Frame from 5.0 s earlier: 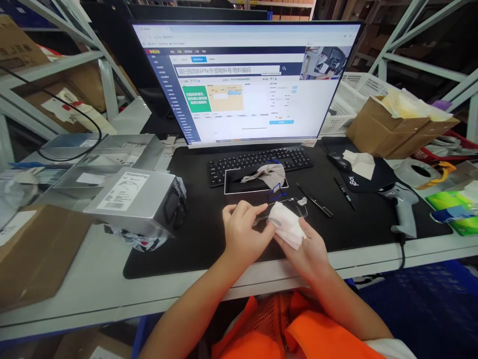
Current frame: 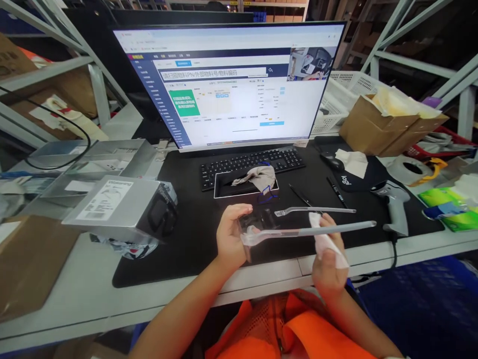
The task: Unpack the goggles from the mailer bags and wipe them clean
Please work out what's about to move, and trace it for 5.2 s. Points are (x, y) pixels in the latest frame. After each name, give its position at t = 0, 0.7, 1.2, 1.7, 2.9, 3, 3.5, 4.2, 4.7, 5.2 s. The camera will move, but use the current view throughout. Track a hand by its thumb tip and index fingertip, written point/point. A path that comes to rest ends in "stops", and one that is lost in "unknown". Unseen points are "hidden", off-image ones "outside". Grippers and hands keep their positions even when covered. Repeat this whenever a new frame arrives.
clear safety goggles: (265, 225) (268, 215) (264, 226) hidden (240, 198) (236, 191) (220, 183) (210, 176) (215, 176) (215, 177)
white wiping tissue: (326, 242) (284, 227) (333, 237) (358, 233) hidden hidden hidden hidden hidden hidden
right hand: (330, 254)/(325, 221) (300, 240)/(273, 224) (344, 242)/(326, 229) (365, 230)/(354, 224) (404, 153)/(409, 153) (402, 148)/(401, 150) (304, 188)/(300, 184) (326, 159)/(331, 151) (324, 162)/(326, 152) (322, 161)/(321, 153)

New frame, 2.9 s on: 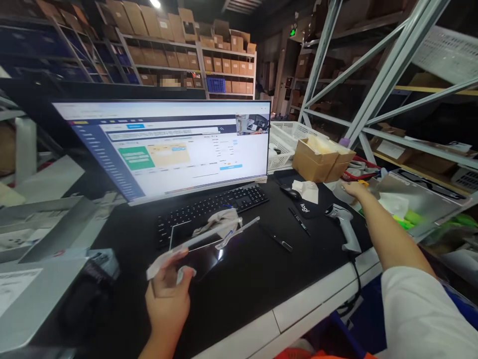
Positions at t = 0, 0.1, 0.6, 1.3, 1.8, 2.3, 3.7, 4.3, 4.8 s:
clear safety goggles: (200, 253) (194, 247) (174, 242) (161, 237) (167, 235) (168, 236) (201, 246) (203, 248) (187, 268)
left hand: (190, 262)/(179, 253) (185, 259)/(175, 249) (163, 258)/(166, 247) (149, 258)/(160, 244) (156, 258)/(164, 245) (155, 257)/(162, 244) (196, 260)/(191, 250) (196, 262)/(190, 256) (175, 273)/(182, 250)
right hand: (339, 181)/(343, 180) (336, 177)/(337, 179) (268, 226)/(265, 222) (286, 191)/(289, 184) (286, 194)/(285, 185) (284, 194)/(282, 187) (226, 247)/(230, 252) (229, 239)/(223, 243) (239, 219)/(229, 216)

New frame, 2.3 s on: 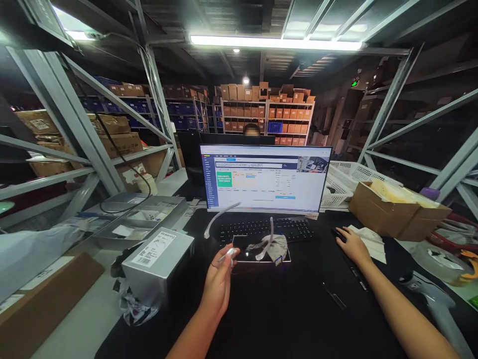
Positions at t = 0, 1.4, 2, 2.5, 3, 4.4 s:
clear safety goggles: (238, 239) (259, 257) (262, 259) (249, 271) (256, 268) (230, 239)
grey cloth pouch with blue cord: (274, 247) (274, 247) (274, 247) (274, 247) (274, 247) (318, 223)
left hand: (229, 252)/(230, 245) (254, 268)/(249, 259) (253, 270)/(248, 263) (243, 269)/(245, 254) (252, 271)/(250, 258) (221, 249)/(223, 243)
right hand: (338, 236)/(335, 228) (281, 265)/(283, 272) (286, 258)/(279, 261) (291, 245)/(283, 239) (272, 279)/(271, 273) (329, 202)/(321, 207)

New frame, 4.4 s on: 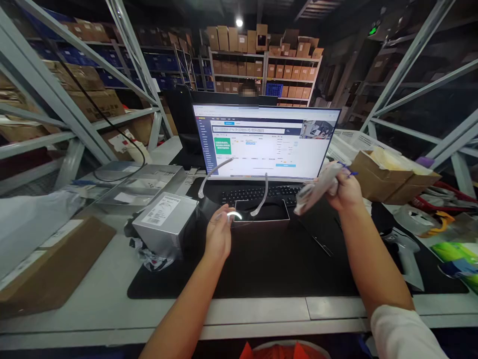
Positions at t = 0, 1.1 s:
grey cloth pouch with blue cord: (317, 187) (288, 234)
right hand: (331, 167)/(322, 172) (270, 227)/(276, 226)

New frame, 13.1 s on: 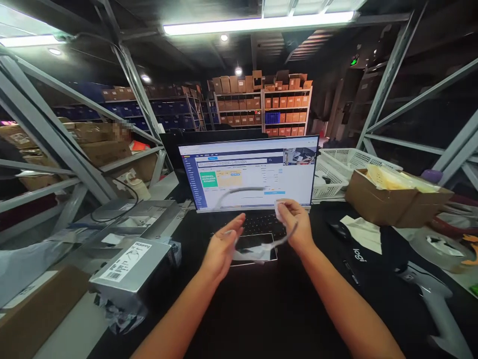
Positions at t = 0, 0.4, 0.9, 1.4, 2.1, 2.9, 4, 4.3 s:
clear safety goggles: (246, 221) (234, 211) (243, 236) (238, 235) (251, 242) (223, 224) (243, 234) (239, 213)
translucent protective sleeve: (279, 211) (290, 208) (269, 215) (242, 234) (270, 220) (286, 217) (287, 235) (271, 216)
left hand: (236, 230)/(241, 222) (219, 220)/(215, 210) (235, 234)/(247, 226) (229, 234)/(243, 226) (240, 240)/(247, 228) (213, 224)/(206, 211) (223, 233)/(223, 218) (226, 224)/(222, 215)
right hand: (277, 205)/(276, 206) (291, 208)/(288, 210) (273, 217)/(267, 217) (251, 249)/(250, 252) (268, 214)/(268, 220) (290, 217)/(289, 222) (257, 225)/(264, 237) (265, 224)/(261, 222)

